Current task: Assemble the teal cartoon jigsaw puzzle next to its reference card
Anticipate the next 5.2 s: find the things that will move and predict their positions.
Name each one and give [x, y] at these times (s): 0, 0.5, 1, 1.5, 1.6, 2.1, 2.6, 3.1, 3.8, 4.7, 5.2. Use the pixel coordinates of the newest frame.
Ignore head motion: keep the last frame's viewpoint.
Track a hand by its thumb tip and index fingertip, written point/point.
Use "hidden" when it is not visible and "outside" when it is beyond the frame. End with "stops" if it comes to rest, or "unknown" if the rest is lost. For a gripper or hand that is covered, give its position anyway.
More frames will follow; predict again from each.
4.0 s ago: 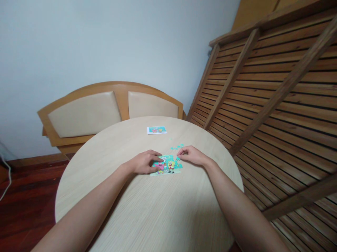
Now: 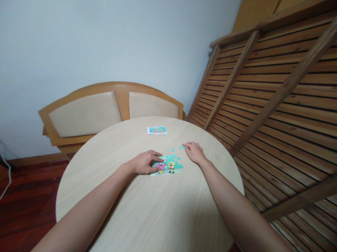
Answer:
small teal puzzle piece: [184, 148] [184, 148] [185, 149] hidden hidden hidden hidden hidden [184, 148] [184, 155] [184, 156]
left hand: [161, 170]/[164, 162] [160, 170]/[164, 162] [161, 170]/[165, 162] [161, 170]/[165, 162] [161, 170]/[165, 162] [161, 170]/[165, 162] [161, 169]/[165, 162] [161, 170]/[164, 162] [157, 161]/[160, 155] [166, 169]/[170, 160] [172, 174]/[179, 159]
right hand: [186, 147]/[183, 145] [192, 149]/[191, 151] [184, 152]/[183, 153] [180, 154]/[180, 154] [178, 154]/[178, 154] [178, 154]/[177, 154] [177, 155]/[176, 155] [181, 161]/[180, 157] [184, 150]/[184, 148] [186, 158]/[184, 156] [186, 159]/[184, 156]

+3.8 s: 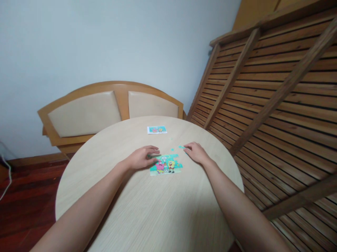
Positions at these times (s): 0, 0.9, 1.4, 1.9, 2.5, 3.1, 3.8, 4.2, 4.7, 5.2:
small teal puzzle piece: [184, 148] [184, 155] [184, 155] [180, 156] [181, 158] [180, 157] [179, 158] [178, 159] [178, 159] hidden
left hand: [156, 160]/[160, 155] [166, 169]/[170, 159] [172, 173]/[178, 159] [174, 176]/[180, 160] [174, 174]/[178, 160] [173, 173]/[176, 160] [172, 172]/[175, 161] [172, 172]/[175, 161] [172, 171]/[175, 161] [150, 155]/[153, 153]
right hand: [184, 149]/[184, 147] [186, 157]/[184, 155] [186, 159]/[184, 156] [183, 159]/[181, 156] [183, 160]/[182, 157] [182, 160]/[182, 157] [181, 161]/[180, 157] [181, 160]/[178, 158] [181, 161]/[177, 159] [187, 151]/[184, 148]

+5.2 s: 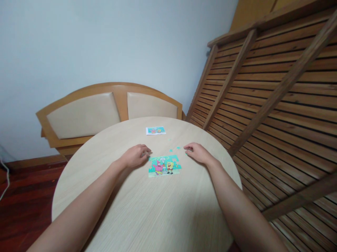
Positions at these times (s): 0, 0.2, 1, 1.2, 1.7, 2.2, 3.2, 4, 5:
small teal puzzle piece: [148, 155] [147, 156] [146, 158] [145, 158] [145, 159] [156, 156] hidden [146, 154] [146, 154]
small teal puzzle piece: [179, 148] [179, 148] [181, 151] [180, 151] [180, 151] [180, 152] [180, 152] [180, 155] [177, 156]
left hand: [148, 156]/[152, 154] [144, 157]/[147, 156] [144, 158]/[146, 158] [143, 158]/[144, 158] [144, 159]/[144, 159] [156, 154]/[156, 156] [155, 157]/[156, 153] [165, 167]/[169, 161] [165, 166]/[168, 161]
right hand: [186, 152]/[183, 149] [182, 150]/[180, 145] [183, 151]/[182, 150] [187, 153]/[186, 152] [185, 152]/[184, 151] [175, 150]/[174, 150] [182, 151]/[178, 151] [180, 156]/[181, 156] [178, 158]/[176, 158]

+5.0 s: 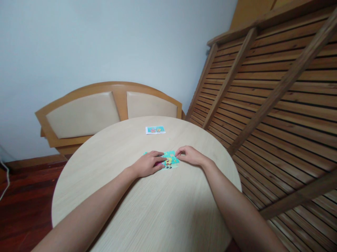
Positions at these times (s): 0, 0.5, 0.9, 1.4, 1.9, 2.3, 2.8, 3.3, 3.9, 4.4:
small teal puzzle piece: hidden hidden [185, 149] [184, 149] [180, 150] [176, 154] [176, 156] [176, 156] hidden hidden
left hand: [164, 166]/[168, 161] [164, 166]/[168, 161] [164, 166]/[168, 161] [164, 171]/[170, 163] [165, 172]/[170, 163] [165, 172]/[170, 163] [165, 171]/[170, 163] [165, 172]/[171, 163] [167, 167]/[168, 162] [145, 152]/[147, 151]
right hand: [178, 157]/[175, 157] [183, 150]/[182, 150] [190, 152]/[189, 152] [186, 152]/[185, 150] [180, 152]/[181, 151] [176, 156]/[175, 156] [177, 158]/[174, 158] [176, 159]/[175, 159] [188, 151]/[187, 149] [188, 155]/[187, 153]

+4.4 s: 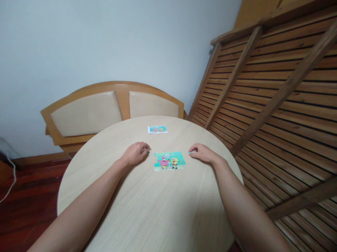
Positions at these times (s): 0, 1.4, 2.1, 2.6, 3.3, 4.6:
small teal puzzle piece: [148, 150] [155, 155] [156, 157] [156, 158] [148, 152] [149, 156]
left hand: [148, 151]/[150, 150] [158, 153]/[158, 155] [156, 157]/[157, 159] [156, 157]/[157, 159] [146, 152]/[146, 152] [149, 157]/[152, 155]
right hand: [190, 155]/[189, 153] [161, 161]/[160, 154] [164, 168]/[160, 159] [163, 169]/[158, 159] [163, 169]/[156, 160] [182, 149]/[178, 144]

